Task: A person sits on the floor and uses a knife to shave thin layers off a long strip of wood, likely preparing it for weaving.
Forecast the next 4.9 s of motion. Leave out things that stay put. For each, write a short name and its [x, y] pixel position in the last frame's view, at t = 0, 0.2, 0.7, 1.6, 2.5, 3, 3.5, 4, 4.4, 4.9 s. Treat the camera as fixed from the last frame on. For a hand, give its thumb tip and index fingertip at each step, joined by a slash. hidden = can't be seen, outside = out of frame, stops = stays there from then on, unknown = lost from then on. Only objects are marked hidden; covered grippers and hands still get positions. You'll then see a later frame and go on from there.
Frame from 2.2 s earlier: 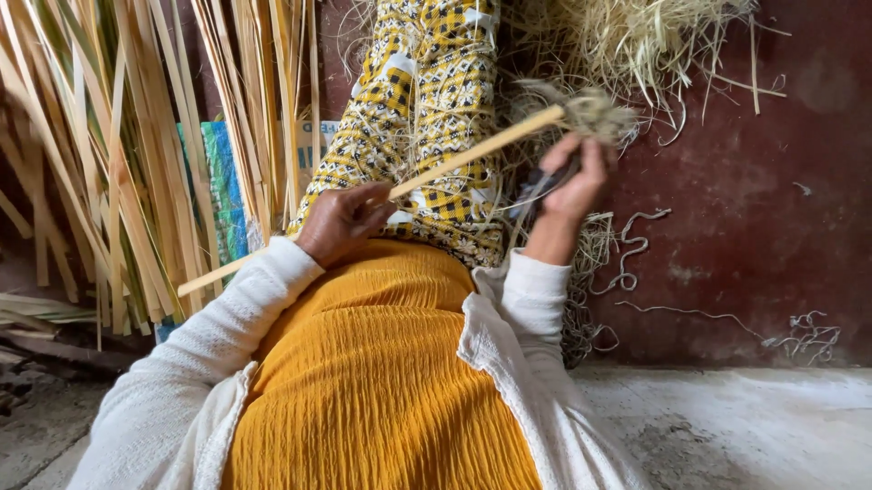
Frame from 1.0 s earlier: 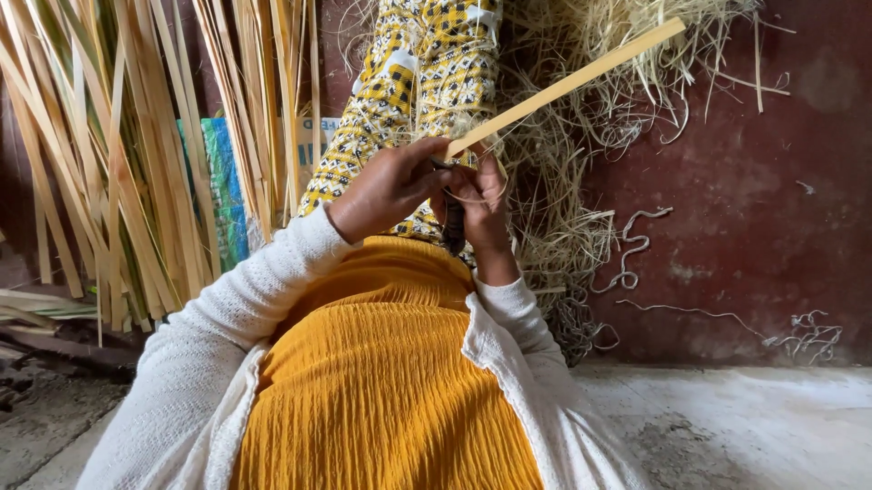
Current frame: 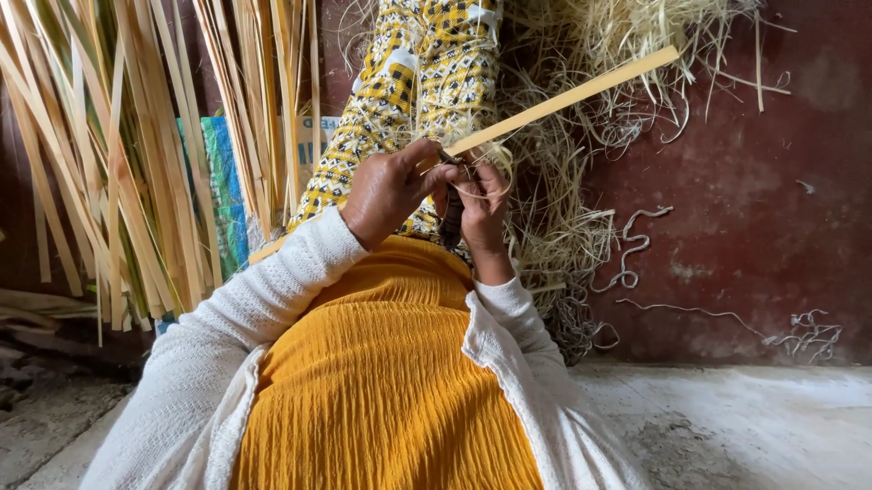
long thin bamboo strip: [466, 144] [467, 142] [430, 168] [425, 141] [431, 157] [430, 161] [425, 162] [414, 177] [424, 151] [445, 142]
knife with dark wrapped handle: [452, 204] [453, 203] [497, 188] [478, 203] [447, 207] [453, 207] [458, 210] [526, 176] [550, 188] [451, 202]
left hand: [455, 172]/[443, 162] [455, 171]/[441, 160] [419, 181]/[421, 168] [421, 166]/[420, 165] [439, 176]/[430, 166] [437, 173]/[423, 183] [439, 169]/[410, 194] [429, 186]/[402, 204] [428, 171]/[417, 172] [441, 168]/[434, 162]
right hand: [458, 169]/[457, 151] [457, 172]/[455, 161] [522, 151]/[512, 150] [480, 143]/[466, 129] [438, 176]/[454, 152] [446, 176]/[453, 159] [450, 163]/[457, 159] [542, 124]/[543, 118] [564, 134]/[582, 85] [443, 171]/[448, 137]

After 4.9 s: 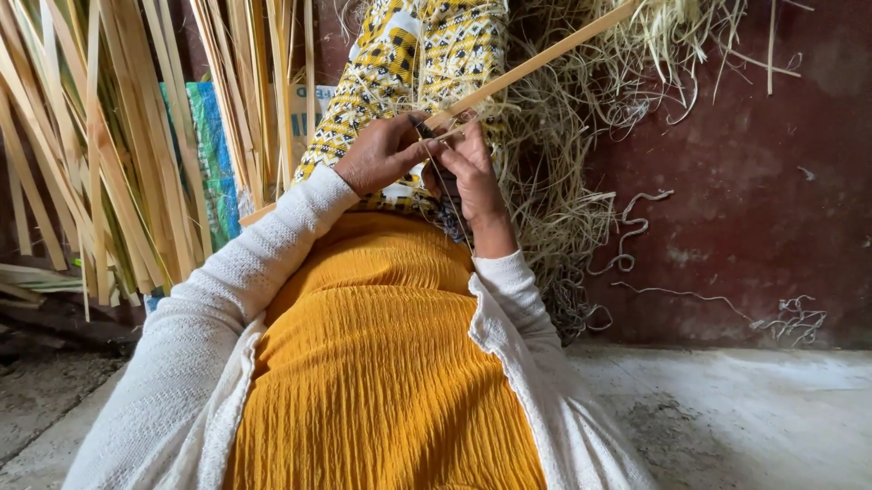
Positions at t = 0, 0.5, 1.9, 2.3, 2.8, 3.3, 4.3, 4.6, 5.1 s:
long thin bamboo strip: [441, 117] [438, 121] [417, 134] [380, 155] [424, 122] [429, 124] [379, 146] [426, 138] [433, 143]
knife with dark wrapped handle: [447, 182] [447, 177] [463, 169] [578, 145] [452, 180] [447, 184] [598, 152] [467, 185] [462, 190]
left hand: [438, 146]/[429, 139] [440, 143]/[413, 156] [427, 144]/[394, 166] [389, 163]/[362, 184] [431, 147]/[422, 144] [428, 141]/[409, 161] [382, 163]/[372, 170] [421, 152]/[419, 157] [424, 162]/[416, 169]
right hand: [439, 148]/[446, 113] [441, 145]/[442, 125] [458, 132]/[460, 117] [626, 82]/[627, 66] [444, 138]/[444, 113] [437, 142]/[439, 129] [638, 98]/[653, 62] [462, 145]/[464, 117] [446, 154]/[447, 140]

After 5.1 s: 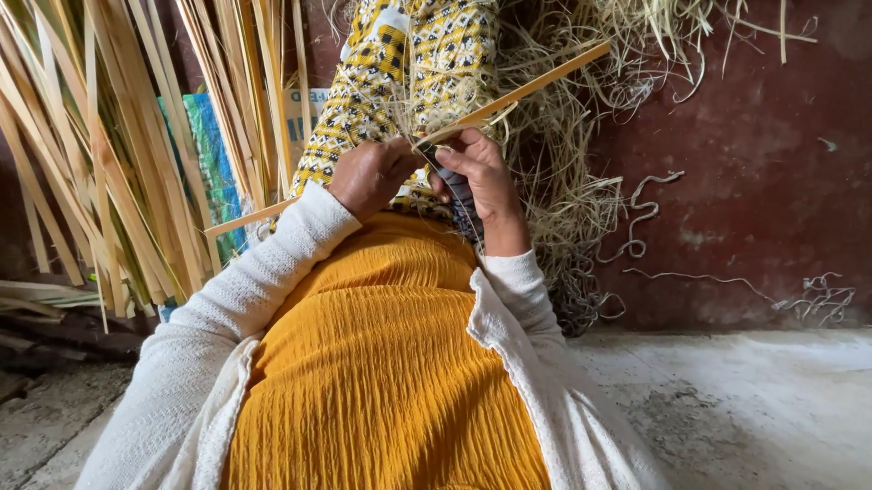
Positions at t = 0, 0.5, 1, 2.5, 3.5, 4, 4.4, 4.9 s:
long thin bamboo strip: [425, 142] [394, 168] [377, 163] [449, 132] [436, 136] [408, 154] [358, 166] [421, 135]
knife with dark wrapped handle: [456, 188] [494, 170] [568, 148] [452, 193] [448, 193] [486, 176] [609, 163] [484, 182]
left hand: [417, 161]/[409, 169] [392, 178]/[388, 188] [371, 182]/[369, 178] [442, 157]/[420, 170] [439, 156]/[401, 169] [415, 161]/[380, 185] [366, 173]/[346, 195] [417, 152]/[414, 159]
right hand: [438, 152]/[438, 138] [490, 132]/[493, 125] [576, 106]/[581, 74] [451, 159]/[452, 135] [449, 149]/[444, 138] [497, 123]/[499, 117] [666, 117]/[678, 109] [490, 139]/[485, 121]

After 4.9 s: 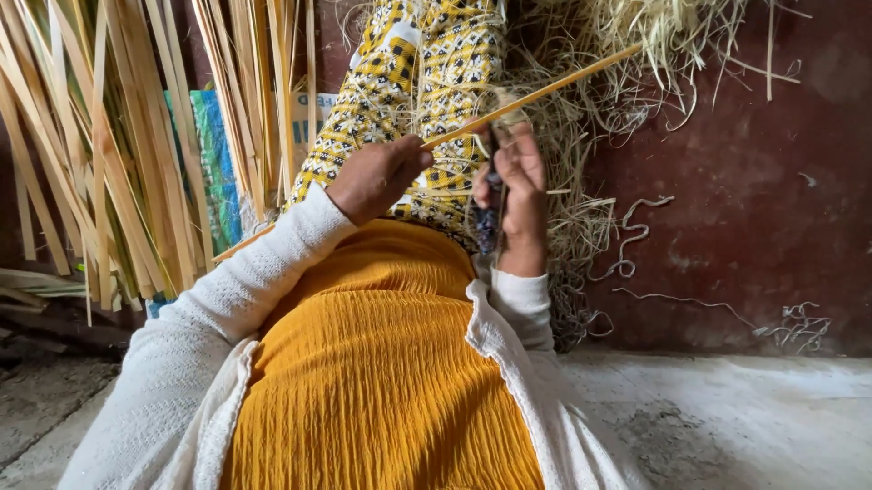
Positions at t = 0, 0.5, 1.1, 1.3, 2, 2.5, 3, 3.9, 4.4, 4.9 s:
long thin bamboo strip: [432, 142] [451, 146] [457, 148] [436, 155] [410, 179] [376, 180] [421, 161] [421, 183] [413, 188] [387, 177]
knife with dark wrapped handle: [492, 191] [454, 193] [463, 188] [465, 187] [507, 178] [577, 180] [467, 190] [517, 178] [541, 171] [554, 175]
left hand: [427, 158]/[423, 164] [442, 163]/[435, 164] [429, 166]/[431, 169] [424, 165]/[425, 169] [404, 186]/[398, 194] [365, 188]/[370, 190] [406, 171]/[412, 171] [412, 191]/[420, 195] [402, 197]/[408, 200] [378, 188]/[384, 192]
right hand: [500, 149]/[496, 132] [448, 164]/[461, 119] [466, 163]/[467, 145] [467, 162]/[467, 147] [517, 142]/[519, 129] [611, 130]/[614, 123] [457, 160]/[459, 145] [518, 140]/[525, 127] [546, 130]/[547, 116] [572, 121]/[575, 108]

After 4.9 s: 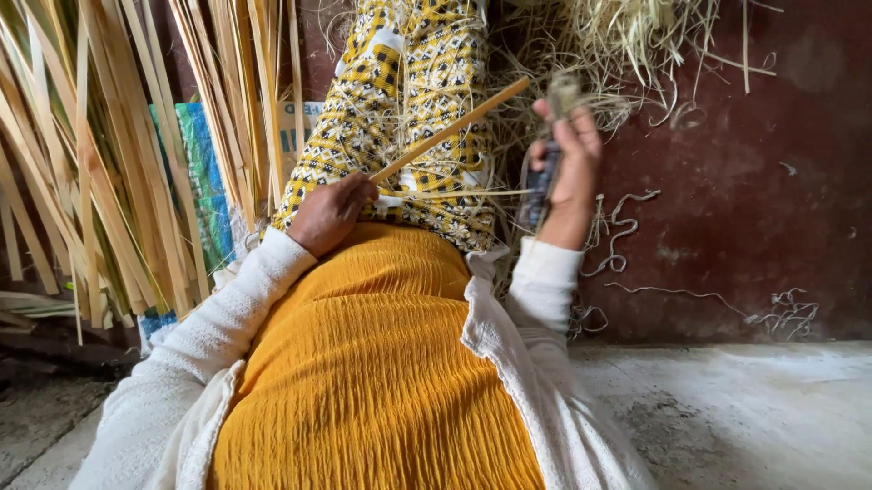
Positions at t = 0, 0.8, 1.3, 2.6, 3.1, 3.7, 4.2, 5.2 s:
long thin bamboo strip: [376, 178] [415, 166] [416, 195] [380, 118] [365, 129] [401, 127] [411, 121] [432, 99]
knife with dark wrapped handle: [544, 170] [470, 191] [564, 184] [550, 152] [477, 197] [437, 192] [433, 187] [444, 160]
left hand: [367, 190]/[374, 193] [402, 177]/[407, 179] [411, 203]/[412, 207] [363, 147]/[386, 158] [353, 155]/[377, 165] [392, 144]/[400, 144] [414, 150]/[407, 145] [428, 121]/[412, 133]
right hand: [558, 115]/[561, 102] [460, 159]/[463, 136] [587, 121]/[588, 106] [558, 106]/[545, 79] [462, 157]/[442, 155] [420, 157]/[414, 131] [418, 142]/[418, 127] [435, 122]/[432, 110]

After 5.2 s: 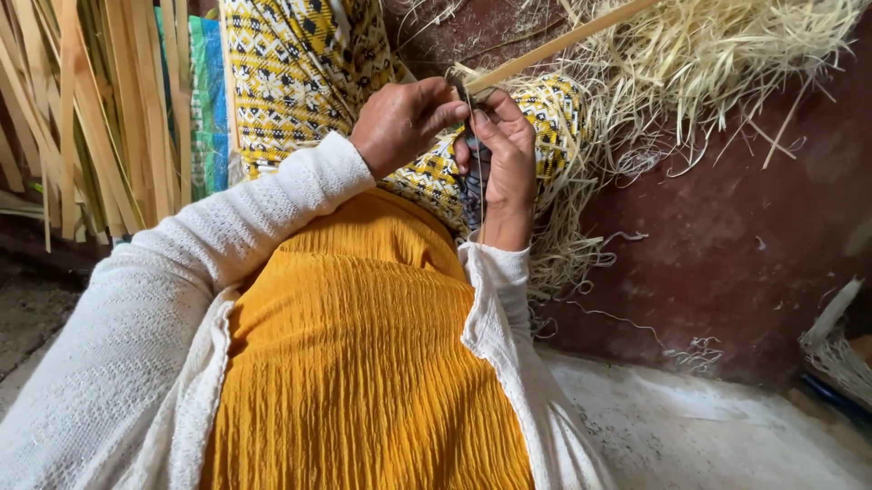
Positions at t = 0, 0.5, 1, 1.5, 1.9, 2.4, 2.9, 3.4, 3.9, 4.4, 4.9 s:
long thin bamboo strip: [474, 87] [457, 108] [436, 121] [381, 140] [453, 92] [439, 108] [426, 130] [393, 149] [404, 117] [448, 107] [440, 123]
knife with dark wrapped handle: [474, 157] [501, 152] [528, 135] [593, 137] [456, 165] [471, 152] [500, 142] [521, 140] [522, 161] [461, 165] [475, 157]
left hand: [465, 110]/[443, 117] [457, 122]/[435, 139] [433, 138]/[420, 147] [379, 154]/[368, 163] [436, 111]/[423, 115] [440, 124]/[430, 128] [431, 145]/[422, 149] [396, 162]/[383, 169] [393, 112]/[403, 151] [425, 105]/[424, 143] [424, 121]/[415, 163]
right hand: [475, 114]/[474, 101] [513, 110]/[519, 96] [546, 87]/[552, 74] [631, 90]/[649, 44] [449, 113]/[448, 89] [466, 112]/[466, 93] [508, 101]/[508, 89] [534, 97]/[530, 83] [538, 100]/[533, 79] [450, 118]/[453, 101] [469, 121]/[476, 109]

